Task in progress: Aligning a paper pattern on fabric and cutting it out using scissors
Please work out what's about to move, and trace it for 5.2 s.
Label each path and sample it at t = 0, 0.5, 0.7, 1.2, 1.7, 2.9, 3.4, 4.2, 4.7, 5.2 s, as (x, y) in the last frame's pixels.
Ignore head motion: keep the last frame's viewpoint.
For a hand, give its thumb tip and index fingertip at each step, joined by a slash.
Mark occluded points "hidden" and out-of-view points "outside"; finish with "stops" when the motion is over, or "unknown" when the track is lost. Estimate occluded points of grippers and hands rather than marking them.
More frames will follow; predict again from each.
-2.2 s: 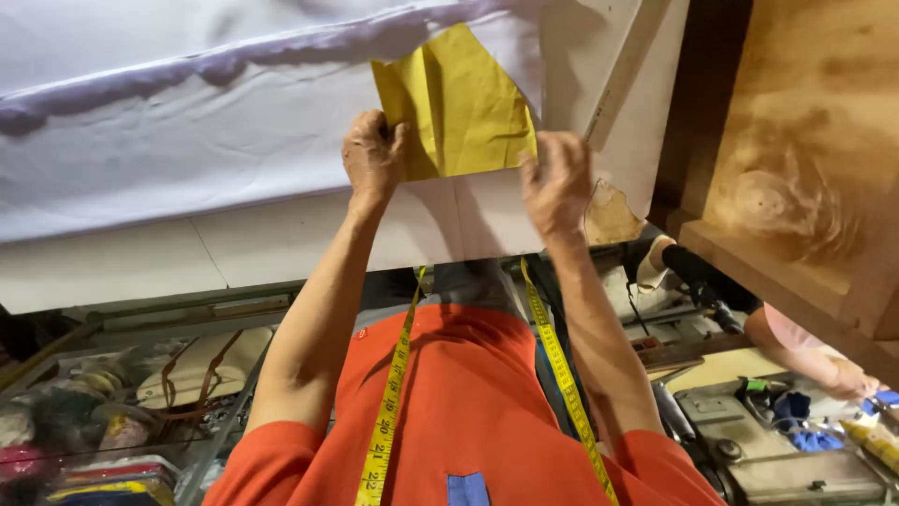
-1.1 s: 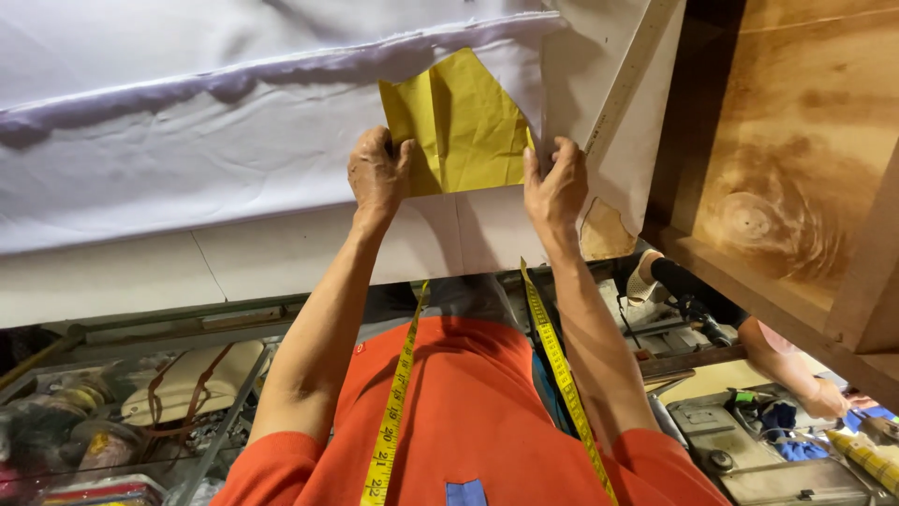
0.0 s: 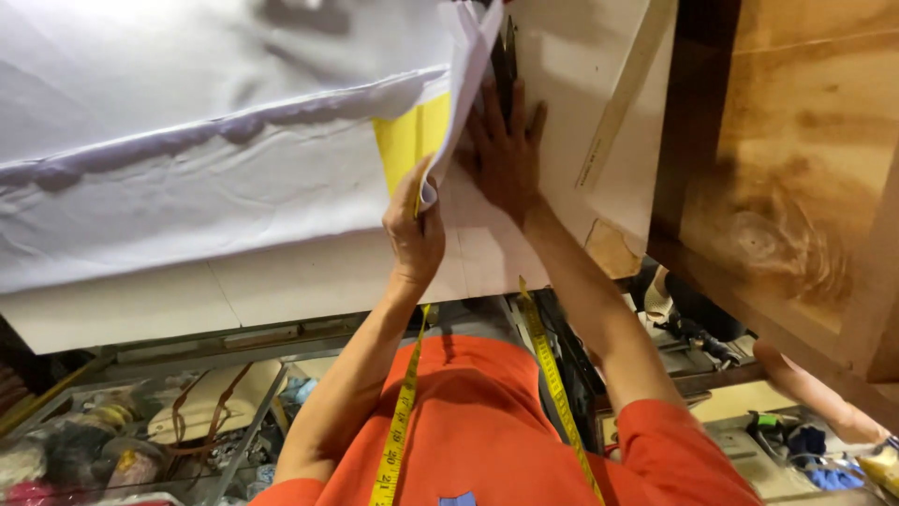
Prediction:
yellow paper pattern: (412, 145) (420, 152) (426, 155) (452, 170) stops
white satin fabric: (232, 126) (220, 118) (229, 120) (274, 136) (286, 141) (291, 136) (258, 142) (233, 160) (255, 143) (264, 137)
large red-handled shears: (506, 49) outside hidden hidden hidden hidden hidden hidden hidden hidden
left hand: (426, 187)/(428, 161) (433, 205)/(442, 165) (453, 203)/(455, 167) (425, 208)/(421, 179) (340, 200)/(291, 174) (340, 198)/(293, 174) (339, 201)/(292, 176) (261, 230)/(207, 222) (277, 162)/(226, 141) (280, 173)/(224, 144)
right hand: (455, 144)/(464, 97) (488, 40)/(471, 15) (482, 32)/outside (574, 170)/(579, 161) (531, 200)/(537, 194) (526, 210)/(531, 205) (531, 202)/(535, 208) (540, 201)/(543, 206) (534, 205)/(542, 216) (535, 201)/(544, 216)

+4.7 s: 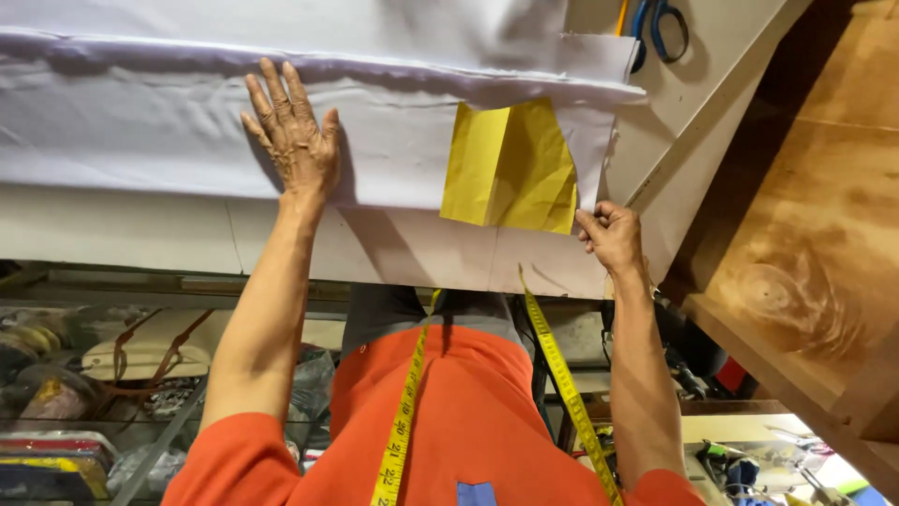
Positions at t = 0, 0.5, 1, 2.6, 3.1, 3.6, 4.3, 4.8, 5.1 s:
white satin fabric: (316, 77) (329, 73) (320, 55) hidden (252, 41) (275, 49) (300, 43) (292, 40) (287, 45)
left hand: (334, 104)/(285, 66) (337, 117)/(284, 69) (290, 140)/(230, 112) unknown
right hand: (577, 212)/(582, 224) (581, 208)/(588, 226) (503, 184)/(541, 133) (450, 165)/(497, 114) (452, 166)/(494, 115) (460, 166)/(496, 113) (457, 171)/(499, 119) (472, 168)/(510, 116) (475, 168)/(507, 119)

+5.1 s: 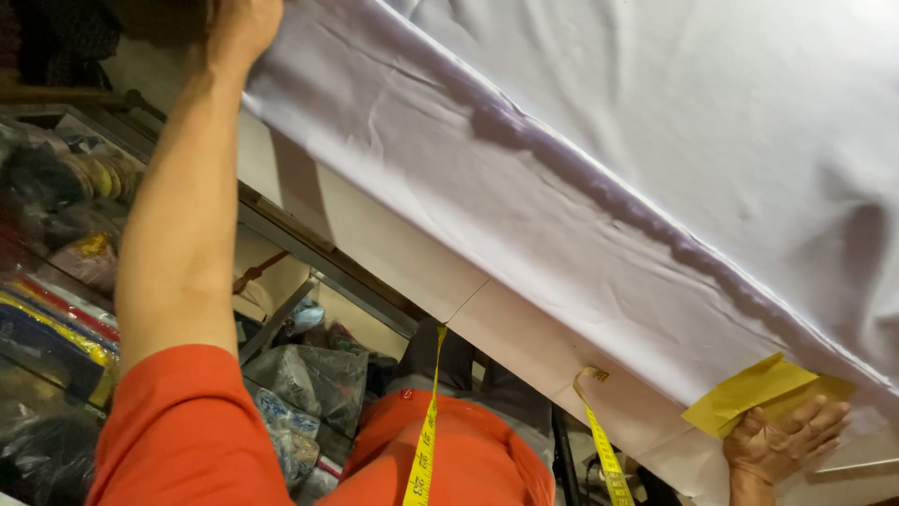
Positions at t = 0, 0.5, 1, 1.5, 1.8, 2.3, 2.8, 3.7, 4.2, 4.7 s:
yellow paper pattern: (766, 396) (766, 396) (766, 396) (766, 396) (766, 396) (783, 414) (781, 412) (771, 410) (784, 422) (801, 429)
white satin fabric: (607, 153) (593, 155) (606, 161) (571, 157) (571, 157) (571, 157) (571, 157) (603, 182) (630, 216) (640, 232)
right hand: (757, 411)/(824, 400) (756, 415)/(824, 399) (759, 414)/(829, 398) (755, 407)/(815, 393) (764, 413)/(829, 402) (711, 494)/(760, 478) (711, 463)/(762, 460) (761, 470)/(771, 468) (791, 489)/(788, 484) (788, 484)/(779, 476)

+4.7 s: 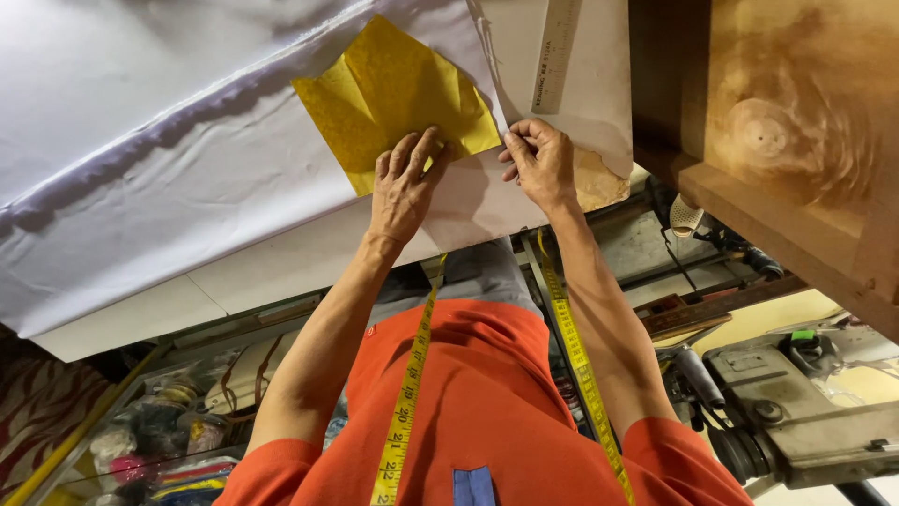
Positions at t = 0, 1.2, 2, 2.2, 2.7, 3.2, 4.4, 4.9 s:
yellow paper pattern: (395, 104) (389, 106) (390, 111) (390, 111) (390, 111) (377, 118) outside outside
white satin fabric: (197, 126) (193, 183) (193, 183) (193, 183) (193, 183) (188, 211) (182, 157) (209, 148)
left hand: (435, 161)/(452, 150) (418, 173)/(428, 152) (363, 188)/(342, 191) (367, 188)/(345, 197) (354, 200)/(351, 206) (338, 228)/(340, 213) (368, 239)/(356, 204) (370, 238)/(360, 205)
right hand: (510, 134)/(507, 135) (452, 207)/(453, 152) (444, 207)/(444, 157) (437, 204)/(439, 153) (384, 212)/(367, 188) (371, 204)/(364, 188) outside (482, 120)/(517, 89)

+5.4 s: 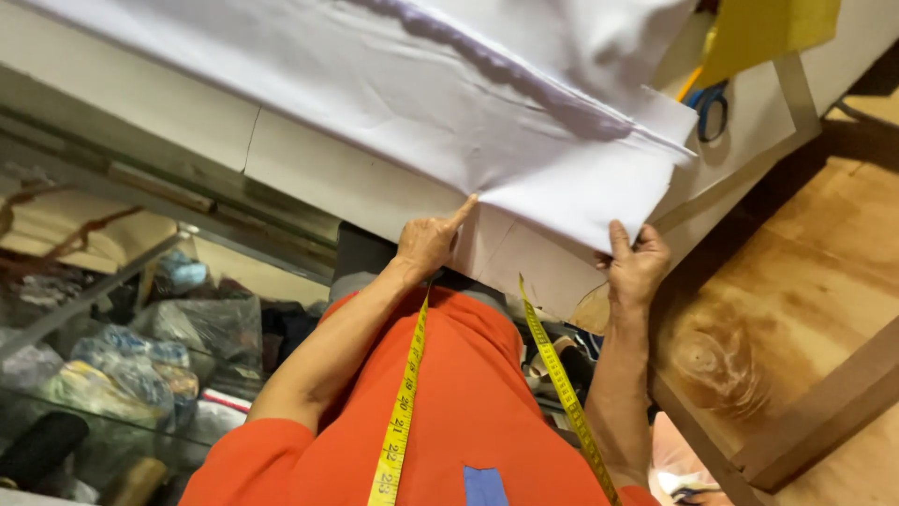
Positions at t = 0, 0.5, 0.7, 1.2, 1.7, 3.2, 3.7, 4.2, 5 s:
white satin fabric: (435, 84) (398, 53) (414, 56) (373, 40) (364, 52) (364, 52) (380, 69) (345, 80) outside
metal L-square ruler: (801, 134) (801, 134) (801, 134) (801, 134) (801, 134) (801, 134) (756, 169) (723, 195) (763, 267)
left hand: (446, 238)/(476, 200) (458, 239)/(462, 221) (467, 240)/(461, 243) (468, 238)/(462, 240) (458, 236)/(464, 229) (451, 235)/(466, 203) (354, 138)/(348, 152) (352, 135)/(346, 130) (357, 129)/(352, 141)
right hand: (613, 222)/(618, 229) (397, 113)/(404, 121) (361, 123)/(365, 126) (355, 165)/(354, 147) (401, 152)/(406, 139) (774, 111)/(782, 83) unknown

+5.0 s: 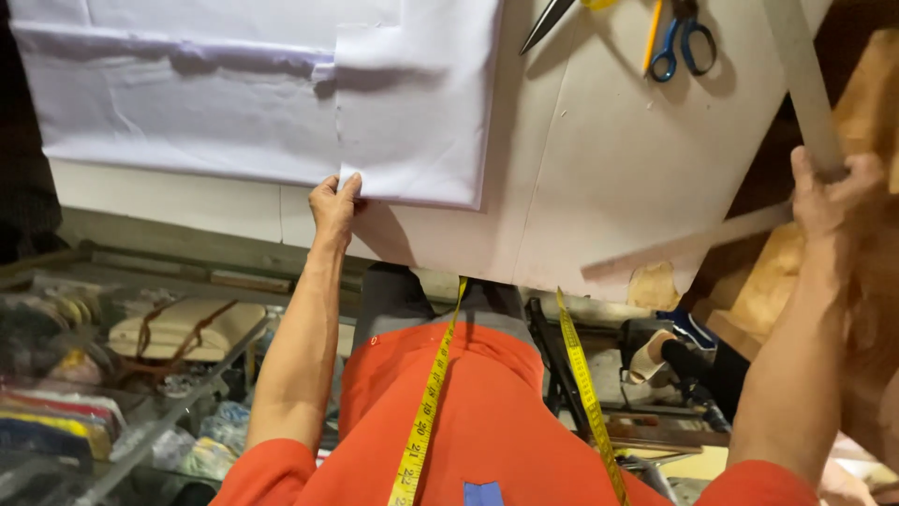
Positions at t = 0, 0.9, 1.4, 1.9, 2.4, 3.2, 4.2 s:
white satin fabric: (267, 91) (231, 102) (227, 98) (261, 82) (264, 67) (237, 62) (230, 52)
metal L-square ruler: (822, 176) (548, 381) (530, 357) (510, 340) (514, 332) (458, 299) (408, 273)
left hand: (358, 176)/(356, 188) (362, 162)/(363, 167) (357, 169)/(359, 170) (360, 172)/(360, 169) (362, 172)/(358, 176) (358, 171)/(356, 175) (359, 174)/(352, 180)
right hand: (797, 149)/(834, 182) (567, 396)/(600, 418) (535, 369)/(559, 397) (503, 345)/(522, 359) (501, 322)/(521, 341) (449, 291)/(469, 303) (443, 227)/(464, 241)

